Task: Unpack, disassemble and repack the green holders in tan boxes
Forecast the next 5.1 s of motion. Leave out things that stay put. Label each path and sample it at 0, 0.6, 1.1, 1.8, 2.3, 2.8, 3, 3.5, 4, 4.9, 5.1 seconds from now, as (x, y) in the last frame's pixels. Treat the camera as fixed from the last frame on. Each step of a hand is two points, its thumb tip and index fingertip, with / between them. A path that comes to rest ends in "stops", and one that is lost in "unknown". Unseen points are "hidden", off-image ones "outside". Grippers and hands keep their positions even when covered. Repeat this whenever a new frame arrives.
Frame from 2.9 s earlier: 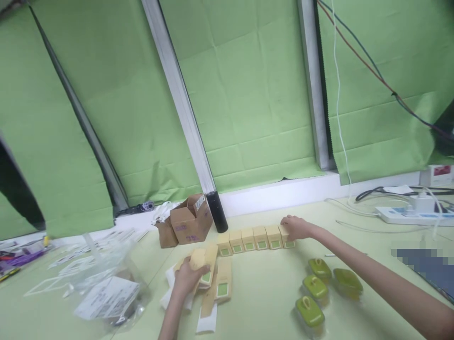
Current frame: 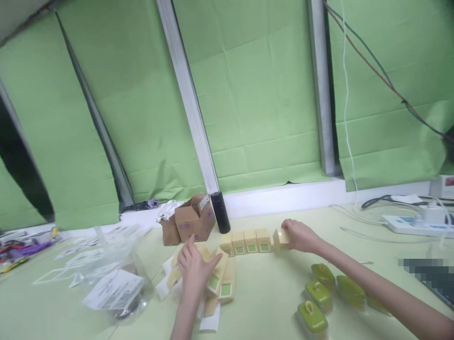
tan box with green label: (281, 240) (311, 300) (277, 265) (266, 265) (262, 281) (206, 256) (210, 321) stops
tan box with green label: (263, 240) (263, 240) (263, 240) (263, 240) (263, 240) (265, 239) (270, 240) (289, 272) (261, 261) (225, 227) (196, 245)
green holder with loop: hidden (306, 285) (373, 308) (389, 324) stops
green holder with loop: hidden hidden hidden hidden hidden hidden hidden (284, 267) (297, 248) (304, 268) (304, 268)
left hand: (222, 256)/(203, 239) (287, 292)/(297, 286) (278, 279)/(262, 257) (266, 262)/(255, 252) (250, 265)/(257, 264) (211, 248)/(186, 239) (243, 254)/(223, 230) (281, 283)/(284, 263) (268, 268)/(256, 252) (224, 227)/(220, 228) (199, 232)/(181, 234)
right hand: (284, 239)/(282, 229) (304, 287)/(298, 283) (372, 303)/(376, 310) (373, 296)/(358, 266) (291, 299)/(285, 297) (262, 234)/(260, 227) (271, 241)/(269, 232) (306, 277)/(302, 280) (304, 243)/(301, 247) (270, 236)/(265, 227) (252, 236)/(250, 229)

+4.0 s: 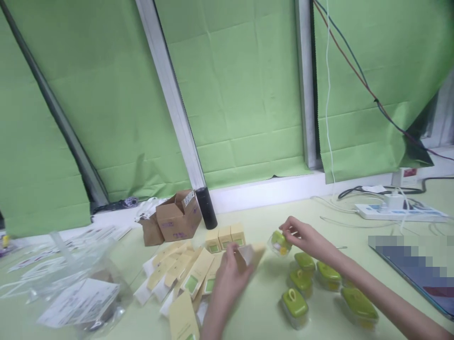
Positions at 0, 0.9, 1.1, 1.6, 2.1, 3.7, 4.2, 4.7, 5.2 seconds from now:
tan box with green label: (245, 257) (208, 225) (177, 247) (176, 260) stops
tan box with green label: (238, 235) (238, 235) (236, 236) (263, 245) (278, 270) (176, 231) (206, 246) (218, 263) (218, 263)
tan box with green label: (226, 237) (226, 237) (226, 237) (226, 237) (226, 237) (225, 242) (256, 237) (274, 227) (272, 255)
tan box with green label: (213, 241) (213, 241) (213, 241) (213, 241) (213, 241) (212, 245) (245, 239) (263, 236) (263, 236)
green holder with loop: (279, 241) (286, 259) stops
left hand: (252, 263)/(240, 249) (207, 225)/(203, 227) (179, 233)/(158, 236) (262, 267)/(244, 234) (261, 286)/(272, 257) (182, 228)/(167, 233) (213, 253)/(202, 237) (271, 253)/(256, 227) (267, 275)/(267, 240)
right hand: (286, 236)/(283, 240) (254, 232)/(249, 223) (237, 232)/(235, 225) (270, 253)/(266, 238) (290, 261)/(283, 264) (214, 228)/(212, 219) (247, 237)/(244, 230) (274, 234)/(269, 223) (284, 265)/(279, 256)

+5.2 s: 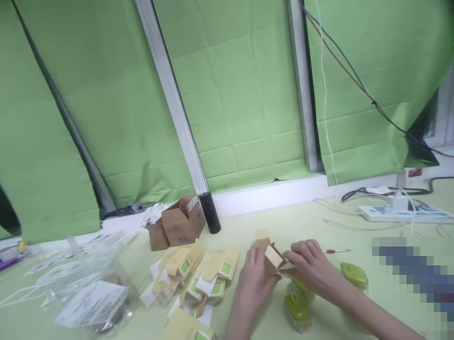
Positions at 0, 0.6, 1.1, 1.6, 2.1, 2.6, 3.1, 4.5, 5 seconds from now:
tan box with green label: (275, 258) (279, 283) (233, 261) (229, 244) (207, 253) hidden hidden hidden hidden
tan box with green label: (262, 237) (262, 237) (262, 237) (262, 237) (262, 236) (265, 262) (254, 278) hidden (211, 241)
green holder with loop: hidden hidden (273, 264) (274, 270) (277, 277) stops
green holder with loop: hidden hidden hidden hidden hidden hidden (256, 269) hidden (274, 252)
left hand: (270, 277)/(269, 243) (258, 286)/(273, 271) (227, 279)/(224, 248) (233, 243)/(237, 245) (217, 237)/(198, 230) (269, 283)/(264, 244) (244, 292)/(250, 269) unknown
right hand: (286, 267)/(280, 259) (279, 272)/(275, 273) (280, 258)/(276, 262) (250, 258)/(236, 255) (258, 235)/(256, 228) (274, 271)/(273, 261) (262, 259)/(264, 263) (267, 247)/(262, 244) (298, 302)/(299, 310)

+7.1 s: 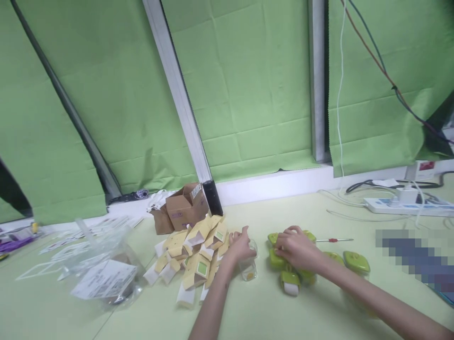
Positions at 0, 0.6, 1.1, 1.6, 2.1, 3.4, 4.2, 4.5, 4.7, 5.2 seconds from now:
green holder with loop: (305, 267) (305, 267) (305, 267) (305, 267) (305, 267) (304, 268) (296, 259) stops
green holder with loop: (311, 252) (311, 252) (311, 252) (311, 252) (311, 252) (311, 252) (311, 252) (310, 249) (303, 278) (309, 249)
green holder with loop: (309, 237) hidden hidden hidden (305, 227) (301, 231) stops
green holder with loop: (274, 240) (274, 224) (278, 228) (282, 232) stops
clear plastic cup: hidden hidden hidden hidden hidden (255, 283) (253, 296) (253, 292) stops
right hand: (277, 248)/(281, 254) (275, 224)/(273, 219) (284, 237)/(284, 234) (289, 235)/(287, 230) (301, 222)/(302, 225) (305, 263)/(303, 264) (302, 247)/(304, 248) (311, 243)/(311, 249) (303, 262)/(306, 271) (311, 239)/(312, 244)

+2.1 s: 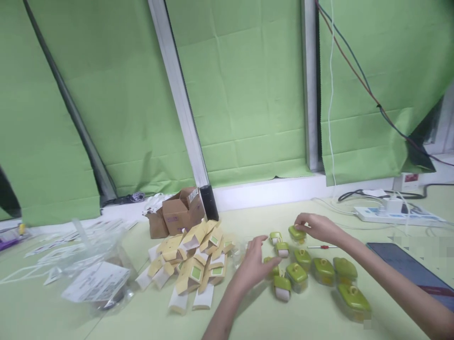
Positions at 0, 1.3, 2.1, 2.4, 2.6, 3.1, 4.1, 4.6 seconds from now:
green holder with loop: (297, 274) (295, 273) (288, 263) stops
green holder with loop: (302, 256) (302, 256) (302, 256) (301, 254) (293, 281) (301, 254) (297, 248) (297, 248)
green holder with loop: (323, 267) (323, 267) (323, 267) (323, 267) (323, 267) (323, 267) (311, 264) (309, 262)
green holder with loop: (353, 298) (353, 298) (353, 298) (353, 298) (353, 298) (353, 298) (353, 298) (341, 315)
clear plastic cup: hidden (247, 286) (245, 300) (245, 295) (245, 295) (245, 295) hidden hidden
clear plastic cup: hidden hidden hidden hidden hidden (235, 319) (222, 285) (222, 285)
left hand: (278, 261)/(266, 238) (269, 274)/(267, 250) (248, 317)/(240, 284) (290, 293)/(276, 262) (305, 300)/(281, 254) (238, 330)/(230, 297) unknown
right hand: (293, 228)/(294, 231) (296, 268)/(294, 269) (294, 252)/(295, 253) (301, 247)/(302, 254) (293, 265)/(296, 274) (302, 245)/(304, 250) (311, 252)/(313, 258) (325, 301)/(327, 307)

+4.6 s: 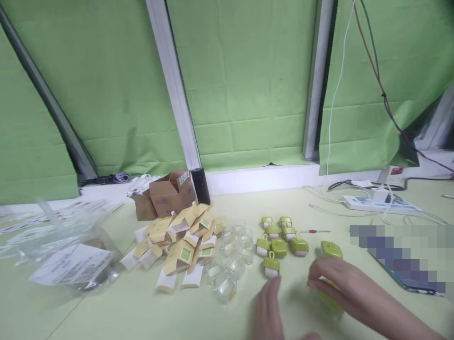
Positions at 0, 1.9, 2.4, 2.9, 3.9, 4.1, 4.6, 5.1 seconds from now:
green holder with loop: (331, 250) (310, 257) stops
green holder with loop: (328, 295) (298, 280) (298, 280) (287, 273) (259, 259) stops
clear plastic cup: (326, 306) (234, 299) stops
thin metal tool with red grip: (313, 231) (313, 231) (328, 228) (320, 237) (294, 266) (297, 270) hidden hidden
right hand: (313, 282)/(314, 287) (303, 247)/(299, 250) (326, 234)/(326, 237) (285, 279)/(286, 279) (280, 265)/(277, 271) (279, 268)/(277, 277) (284, 287)/(268, 263) (284, 281)/(267, 267)

